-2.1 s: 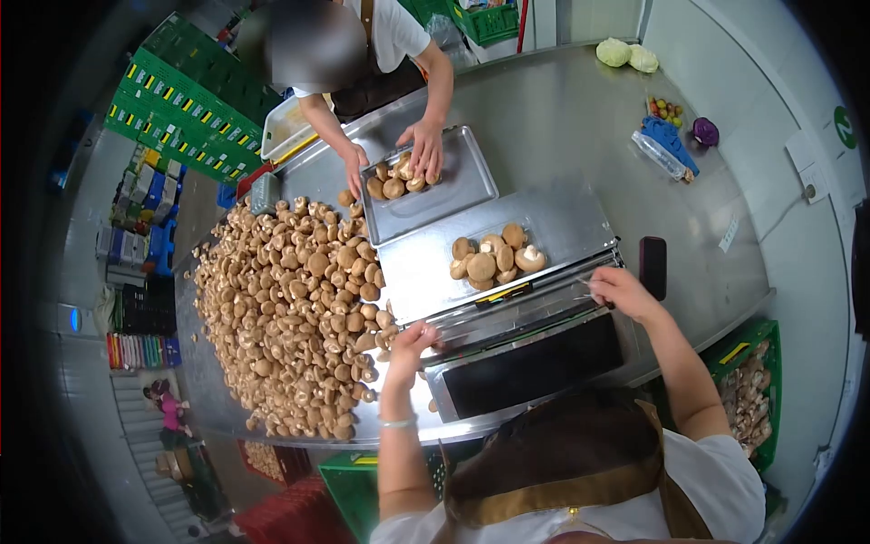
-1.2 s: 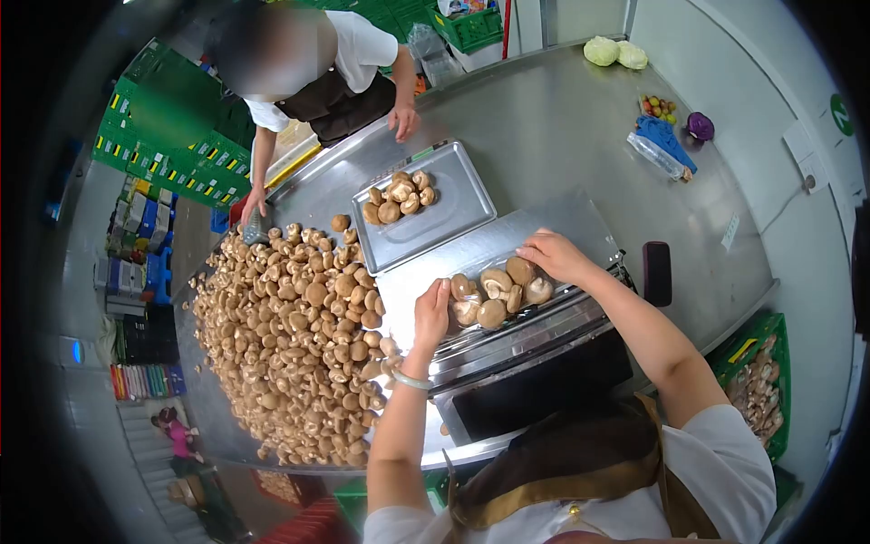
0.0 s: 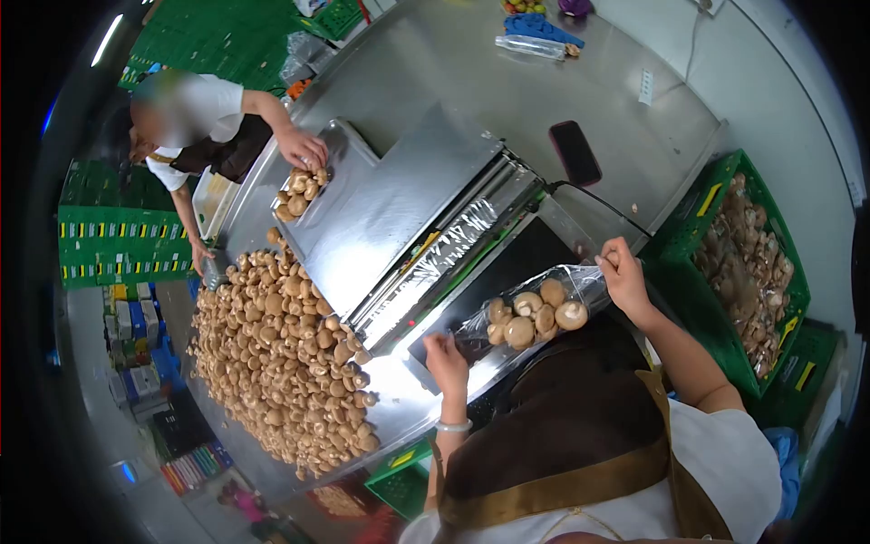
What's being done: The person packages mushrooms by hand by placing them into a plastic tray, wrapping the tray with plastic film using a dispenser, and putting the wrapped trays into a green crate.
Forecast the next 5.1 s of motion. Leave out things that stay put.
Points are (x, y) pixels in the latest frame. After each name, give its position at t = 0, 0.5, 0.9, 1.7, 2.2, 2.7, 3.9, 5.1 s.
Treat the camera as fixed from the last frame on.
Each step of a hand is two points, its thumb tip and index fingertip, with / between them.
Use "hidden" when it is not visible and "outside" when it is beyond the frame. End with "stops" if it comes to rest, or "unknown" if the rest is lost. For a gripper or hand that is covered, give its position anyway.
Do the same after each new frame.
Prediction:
clear tray of mushrooms: (534, 316) (591, 366) (691, 400) (792, 307) (792, 300) hidden hidden hidden
clear tray of mushrooms: (300, 192) (300, 192) (300, 192) (300, 192) (300, 192) (300, 192) (303, 189) (381, 220)
left hand: (448, 335)/(444, 338) (580, 326)/(580, 301) (684, 395)/(696, 377) (723, 313)/(725, 305) (703, 306)/(698, 296) (562, 325)/(561, 309) (280, 208)/(281, 204) (362, 312)/(369, 322)
right hand: (600, 258)/(607, 255) (579, 351)/(575, 350) (704, 339)/(689, 316) (805, 304)/(808, 308) (791, 290)/(797, 283) (720, 208)/(712, 191) (322, 179)/(304, 148) (475, 199)/(489, 206)

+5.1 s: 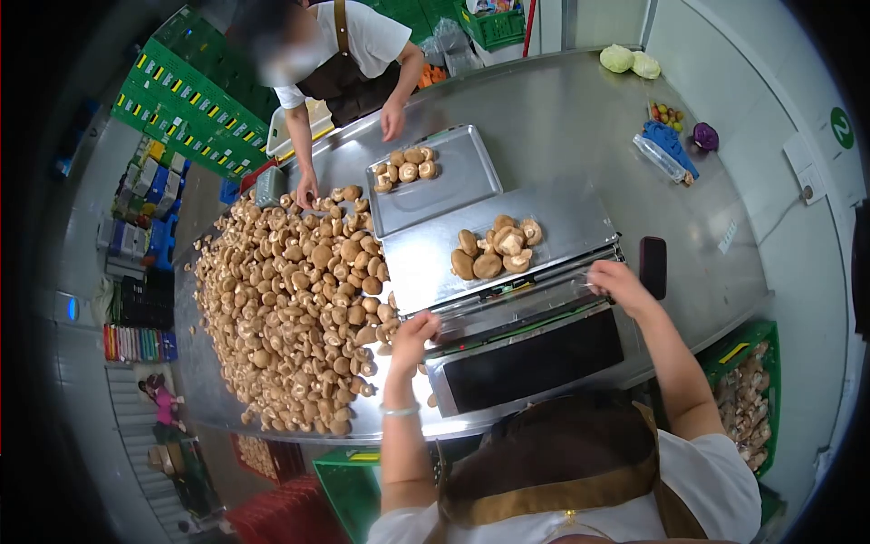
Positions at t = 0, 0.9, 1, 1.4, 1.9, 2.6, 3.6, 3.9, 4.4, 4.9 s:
clear tray of mushrooms: (496, 248) (506, 281) (504, 286) (535, 369) (539, 372) (596, 412) (384, 473) (377, 487) (411, 472) hidden
green folding crate: hidden hidden hidden hidden (696, 394) (696, 394) (696, 394) (696, 394) (696, 394) (721, 409)
clear plastic wrapping film: (514, 305) (514, 319) (513, 323) (514, 327) (513, 300) stops
left hand: (436, 318)/(437, 330) (463, 264)/(465, 271) (459, 266)/(462, 277) (487, 349)/(487, 362) (479, 374)/(473, 378) (590, 380)/(591, 367) (391, 474)/(390, 458) (371, 488)/(371, 481) (406, 460)/(411, 461) (507, 407)/(502, 406)
right hand: (588, 275)/(594, 286) (535, 245)/(542, 250) (535, 245)/(545, 254) (562, 329)/(572, 343) (586, 341)/(591, 334) (589, 417)/(584, 407) (408, 477)/(378, 455) (431, 469)/(416, 461) (513, 429)/(511, 418) (709, 416)/(716, 407)

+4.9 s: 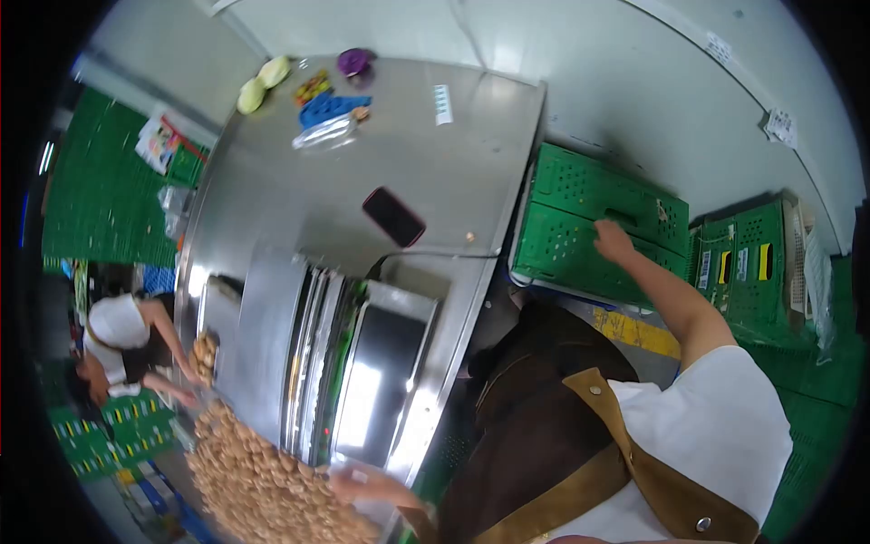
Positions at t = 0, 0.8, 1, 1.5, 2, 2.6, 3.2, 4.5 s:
clear tray of mushrooms: (204, 358) (204, 358) (204, 358) (204, 358) (204, 358) (204, 358) (257, 354) (226, 382)
green folding crate: (602, 226) (644, 187) (641, 195) (634, 205) (646, 184) (506, 263) stops
clear plastic wrapping film: (319, 364) (319, 364) (319, 364) (319, 364) (319, 364) (319, 364) (319, 364) (249, 363)
scrap of white paper: hidden hidden (638, 261) (638, 261) (560, 275) hidden hidden hidden
left hand: (350, 463)/(339, 468) (620, 239)/(620, 223) (642, 267)/(639, 267) (605, 240)/(598, 239) (556, 254)/(553, 243) (216, 426)/(213, 423) (220, 370)/(218, 364) (188, 417)/(193, 412)
right hand: (598, 243)/(597, 228) (660, 160)/(662, 156) (653, 223)/(653, 219) (664, 274)/(666, 275) (623, 258)/(630, 256) (331, 384)/(332, 380) (226, 358)/(217, 349) (200, 294)/(202, 301)

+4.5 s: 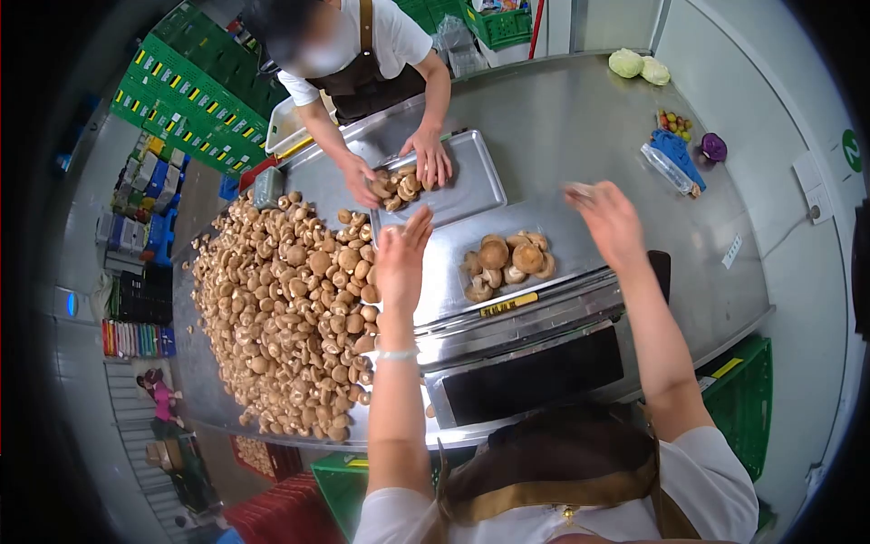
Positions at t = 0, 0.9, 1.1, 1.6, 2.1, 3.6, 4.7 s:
clear tray of mushrooms: (507, 264) (534, 383) (538, 388) (562, 410) (594, 433) (362, 470) hidden
clear plastic wrapping film: (506, 258) (518, 336) (511, 323) stops
left hand: (396, 228)/(409, 231) (483, 360)/(482, 374) (501, 369)/(492, 378) (477, 391)/(469, 395) (583, 398)/(582, 379) (361, 472)/(364, 471) (401, 197)/(381, 171)
right hand: (597, 189)/(589, 193) (564, 333)/(572, 343) (562, 352)/(570, 353) (631, 383)/(637, 378) (594, 427)/(591, 415) (443, 481)/(437, 478) (425, 181)/(433, 149)

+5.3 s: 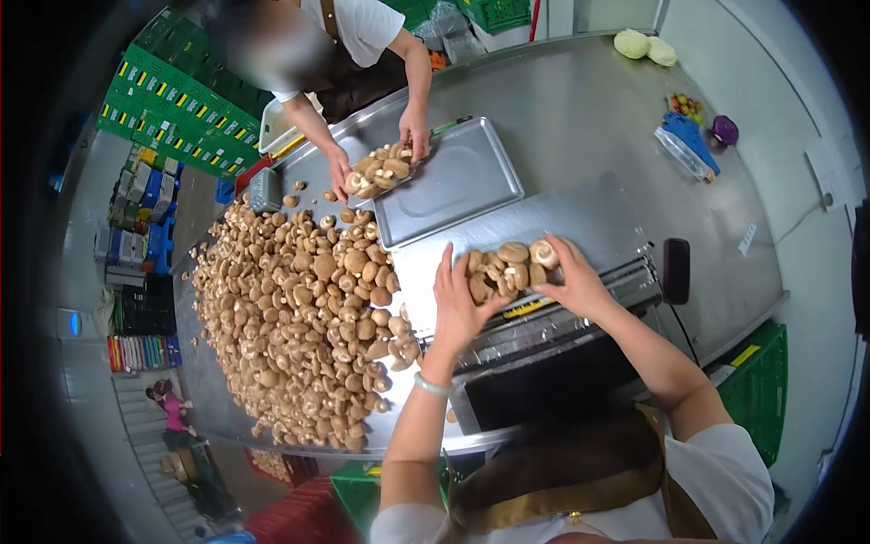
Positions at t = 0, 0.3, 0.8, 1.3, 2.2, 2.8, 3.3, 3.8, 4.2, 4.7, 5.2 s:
clear tray of mushrooms: (510, 269) (511, 271) (508, 278) (508, 278) (525, 317) (559, 391) (591, 415) (616, 459) (593, 509) (430, 488) (435, 501)
left hand: (501, 298)/(464, 252) (506, 294)/(466, 253) (421, 344)/(417, 348) (418, 351)/(422, 362) (497, 311)/(479, 302) (512, 385)/(504, 384) (512, 399)/(511, 399) (610, 421)/(607, 407) (601, 493)/(630, 476) (430, 503)/(420, 477) (433, 499)/(432, 500)
right hand: (539, 289)/(550, 237) (541, 289)/(554, 233) (617, 290)/(625, 269) (641, 290)/(641, 304) (555, 274)/(565, 280) (602, 353)/(604, 354) (661, 386)/(667, 384) (611, 441)/(605, 443) (627, 446)/(623, 439) (463, 478)/(439, 457) (463, 491)/(453, 485)

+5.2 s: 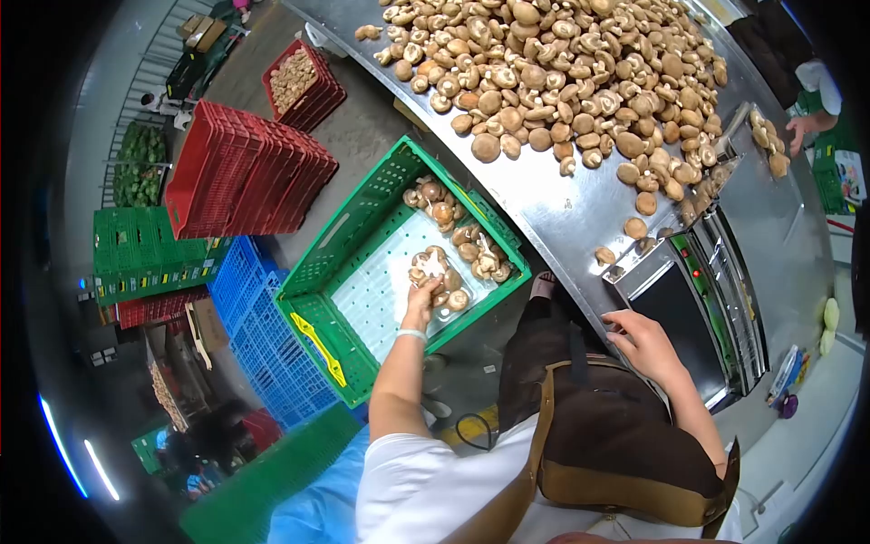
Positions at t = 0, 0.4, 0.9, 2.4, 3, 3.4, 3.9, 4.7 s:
clear tray of mushrooms: (439, 282) (461, 279) stops
clear tray of mushrooms: (768, 141) (768, 141) (768, 141) (771, 274) (770, 270) (770, 270) (763, 302) (692, 348)
clear plastic wrapping film: (727, 288) (727, 288) (727, 288) (727, 288) (764, 321) (735, 280) (735, 322) (732, 313)
left hand: (440, 277)/(436, 276) (418, 253)/(394, 255) (755, 129)/(741, 103) (769, 265)/(774, 225) (784, 238)/(778, 245) (778, 223)/(772, 220) (775, 262)/(764, 256) (690, 305)/(687, 299)
right hand: (612, 337)/(609, 320) (642, 343)/(642, 328) (791, 267)/(789, 257) (777, 325)/(799, 315) (797, 381)/(791, 385) (793, 280)/(792, 279) (785, 313)/(778, 319) (713, 376)/(716, 374)

